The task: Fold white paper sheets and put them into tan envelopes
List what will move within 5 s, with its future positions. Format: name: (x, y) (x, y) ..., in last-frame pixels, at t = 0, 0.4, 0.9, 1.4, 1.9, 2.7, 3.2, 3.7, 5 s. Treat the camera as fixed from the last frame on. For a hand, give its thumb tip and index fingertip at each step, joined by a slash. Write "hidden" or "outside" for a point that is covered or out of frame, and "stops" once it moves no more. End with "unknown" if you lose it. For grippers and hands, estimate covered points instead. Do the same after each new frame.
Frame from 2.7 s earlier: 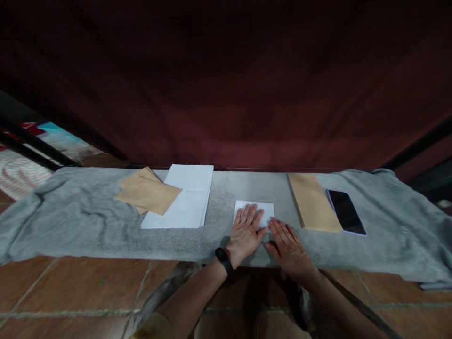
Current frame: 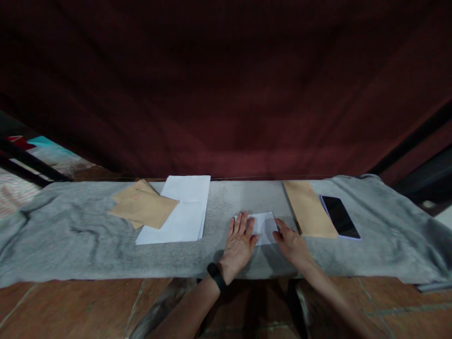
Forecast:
left hand: (255, 235)/(254, 220) (259, 240)/(257, 223) (259, 242)/(256, 222) (249, 241)/(243, 221) (261, 246)/(257, 225) (256, 245)/(256, 226) (255, 245)/(254, 224) (257, 245)/(246, 221) (249, 240)/(243, 220)
right hand: (277, 232)/(273, 221) (266, 233)/(264, 217) (265, 239)/(263, 221) (269, 239)/(268, 221) (267, 238)/(270, 220) (252, 237)/(251, 219) (259, 238)/(256, 220) (265, 236)/(265, 219) (263, 238)/(266, 219)

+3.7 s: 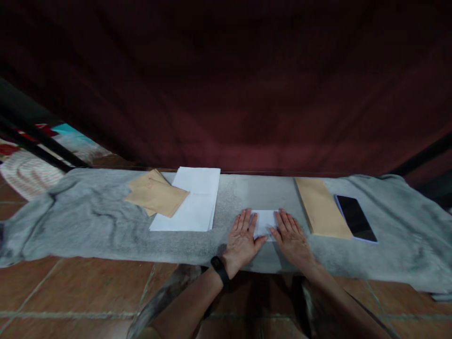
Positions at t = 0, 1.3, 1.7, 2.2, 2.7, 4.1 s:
left hand: (266, 239)/(256, 216) (258, 234)/(253, 214) (254, 234)/(251, 214) (251, 236)/(250, 216) (250, 238)/(250, 216) (249, 238)/(260, 230)
right hand: (274, 232)/(275, 215) (272, 233)/(277, 214) (280, 234)/(283, 216) (285, 235)/(284, 218) (287, 233)/(285, 216) (283, 226)/(279, 213)

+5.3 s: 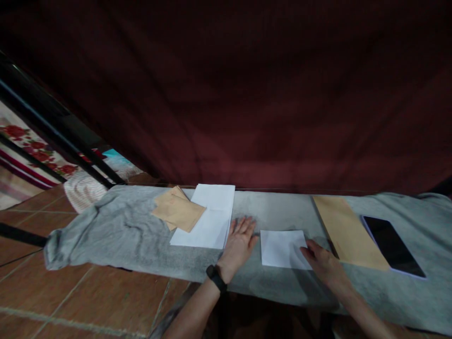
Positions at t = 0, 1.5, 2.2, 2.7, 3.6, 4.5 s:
folded white paper sheet: (285, 249) (285, 248) (297, 236) hidden hidden (305, 263)
small tan envelope: (180, 212) (213, 222) (262, 251) (268, 249) (275, 247) (267, 243)
left hand: (255, 237)/(255, 224) (236, 235)/(238, 231) (288, 291)/(283, 233) (286, 279)/(288, 232) (286, 277)/(292, 234) (275, 268)/(279, 229)
right hand: (303, 249)/(303, 251) (304, 245)/(303, 235) (293, 251)/(283, 249) unknown

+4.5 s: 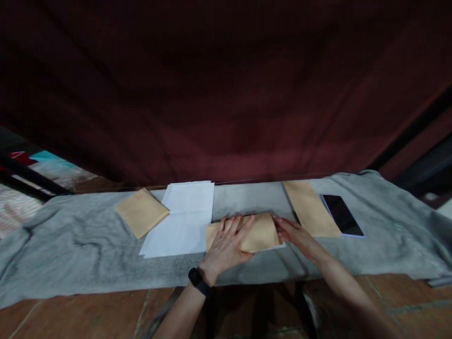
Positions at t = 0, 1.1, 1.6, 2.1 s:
folded white paper sheet: (277, 246) (273, 212) (268, 222) (265, 226)
small tan envelope: (242, 234) (215, 230) (218, 233) (224, 232)
left hand: (252, 256)/(253, 219) (219, 250)/(221, 213) (222, 252)/(223, 214) (228, 252)/(232, 214)
right hand: (279, 221)/(273, 221) (290, 210)/(296, 212) (282, 214)/(287, 210) (277, 219)/(279, 214)

